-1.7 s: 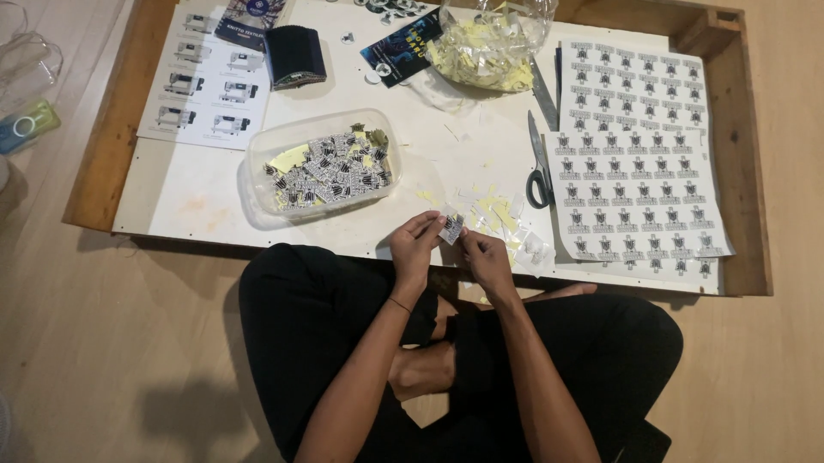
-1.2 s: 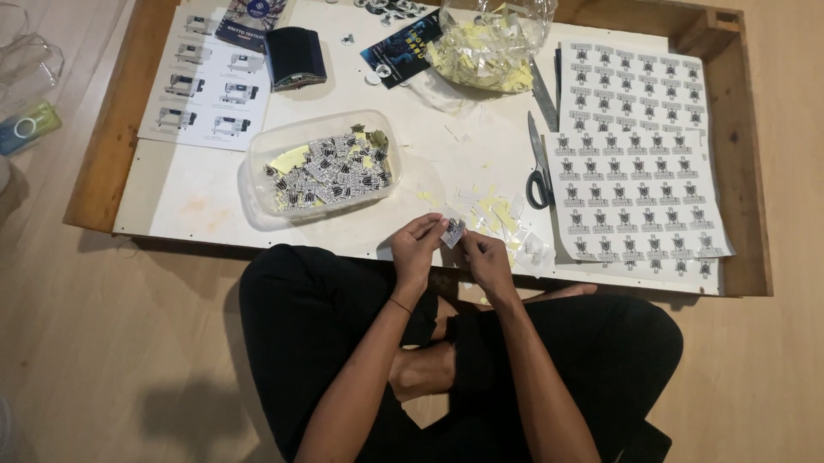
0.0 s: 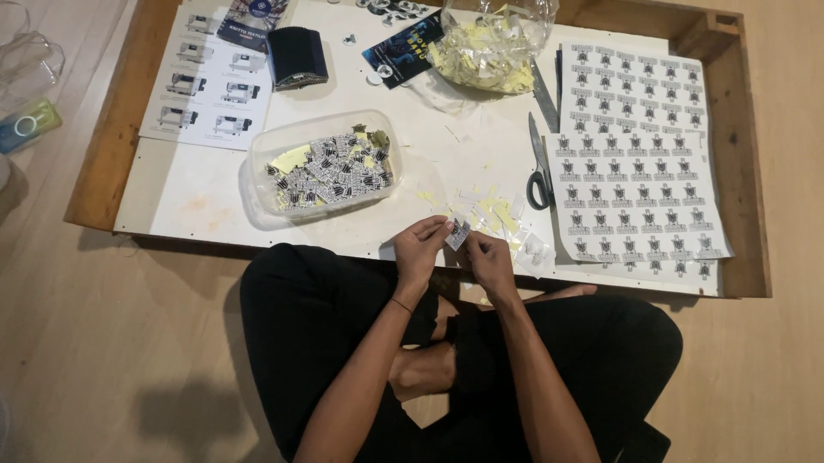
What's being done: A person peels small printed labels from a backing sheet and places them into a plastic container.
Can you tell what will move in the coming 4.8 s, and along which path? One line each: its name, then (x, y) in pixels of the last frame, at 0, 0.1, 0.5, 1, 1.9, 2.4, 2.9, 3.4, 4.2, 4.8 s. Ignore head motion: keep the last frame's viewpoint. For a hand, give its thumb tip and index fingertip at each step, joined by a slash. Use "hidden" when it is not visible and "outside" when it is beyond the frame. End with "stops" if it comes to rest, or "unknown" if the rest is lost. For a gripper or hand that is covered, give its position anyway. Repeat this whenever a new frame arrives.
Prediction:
small printed label: (457, 231) (457, 232) (457, 231) (460, 235) (450, 221) (443, 216) (442, 217) (443, 218) (443, 217) (458, 217)
right hand: (465, 234)/(457, 258) (465, 233)/(458, 257) (469, 236)/(454, 246) (468, 233)/(457, 249) (465, 231)/(462, 232) (467, 227)/(456, 251) (459, 230)/(458, 259) (460, 228)/(458, 258) (458, 227)/(455, 257) (468, 229)/(469, 228)

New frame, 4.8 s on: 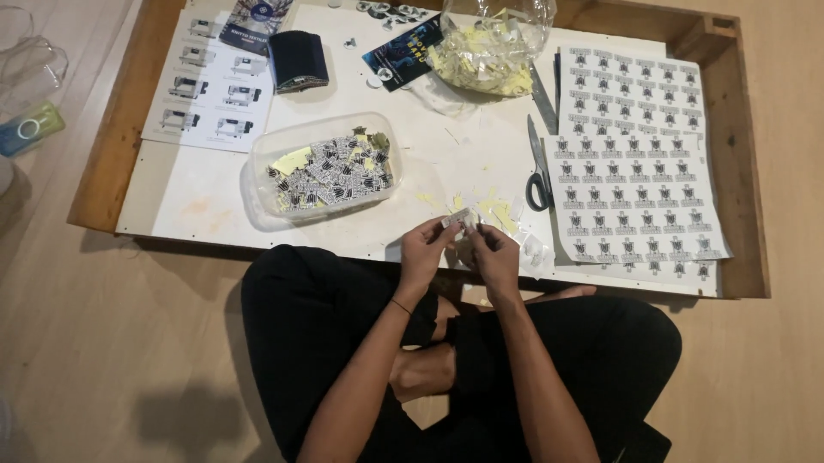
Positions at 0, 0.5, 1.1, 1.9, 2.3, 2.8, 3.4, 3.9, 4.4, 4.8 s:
small black thread snips: (478, 230) (460, 233) (455, 234) (454, 233) (453, 232) (457, 234) (491, 229) (484, 231) (461, 234) (456, 234)
left hand: (457, 225)/(453, 218) (445, 223)/(443, 224) (443, 222)/(440, 219) (443, 221)/(438, 218) (445, 223)/(441, 221) (440, 222)/(442, 224) (446, 225)/(447, 220) (449, 225)/(444, 214) stops
right hand: (467, 232)/(467, 231) (465, 230)/(458, 256) (457, 234)/(459, 264) (456, 232)/(458, 264) (458, 232)/(458, 265) (457, 236)/(455, 266) (478, 230)/(476, 234) (468, 232)/(470, 233) (466, 224)/(459, 254) (460, 232)/(463, 266)

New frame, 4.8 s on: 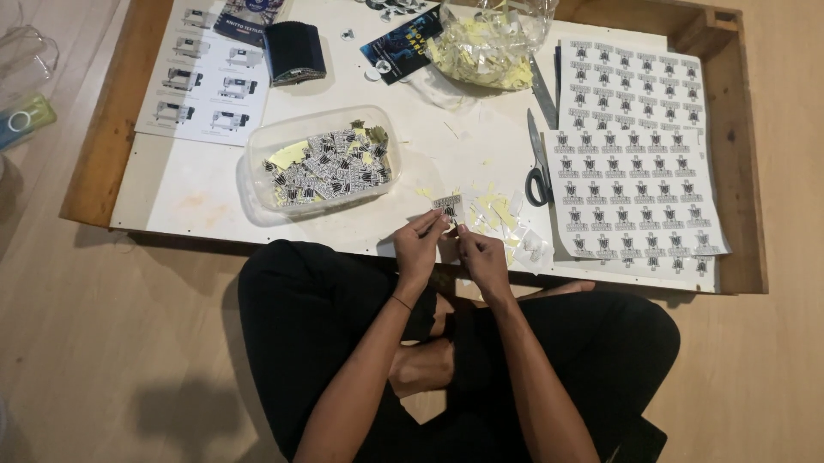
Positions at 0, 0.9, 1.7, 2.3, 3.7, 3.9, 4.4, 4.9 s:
small printed label: (448, 210) (451, 213) (468, 216) (449, 209) (458, 210) (458, 210) (457, 208) (466, 210)
small black thread snips: (457, 229) (458, 230) (486, 230) (454, 231) (453, 229) (453, 228) (452, 231) (487, 228)
right hand: (461, 227)/(464, 261) (460, 225)/(463, 261) (467, 224)/(467, 225) (457, 230)/(456, 259) (457, 227)/(458, 258) (456, 227)/(457, 257) (453, 227)/(455, 259) (472, 224)/(471, 226)

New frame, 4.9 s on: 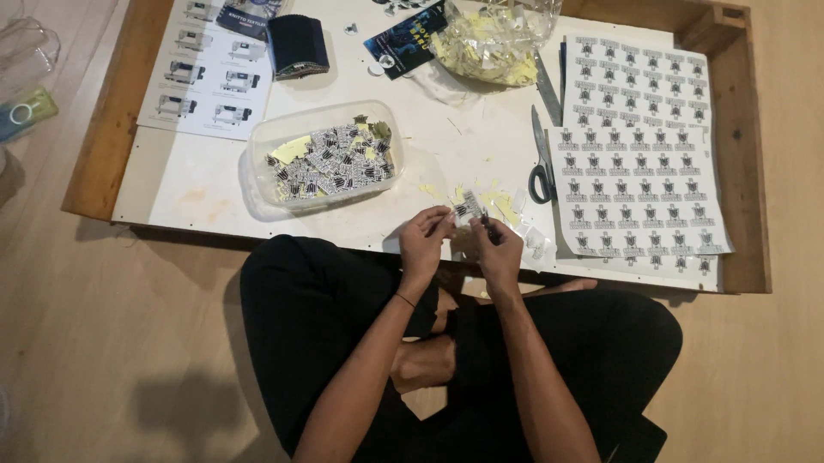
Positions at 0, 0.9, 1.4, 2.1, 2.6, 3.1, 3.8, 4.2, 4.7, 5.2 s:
small printed label: (466, 208) (471, 206) (464, 212) (447, 206) (452, 209) (453, 209) (452, 213) (446, 211) stops
small black thread snips: (488, 226) (491, 225) (488, 224) (460, 224) stops
right hand: (473, 222)/(471, 224) (477, 222)/(479, 217) (473, 224)/(474, 219) (464, 219)/(457, 249) (462, 224)/(466, 254) (463, 223)/(464, 253) (461, 224)/(455, 253) (461, 225)/(460, 259) (464, 224)/(467, 256) (463, 226)/(457, 247)

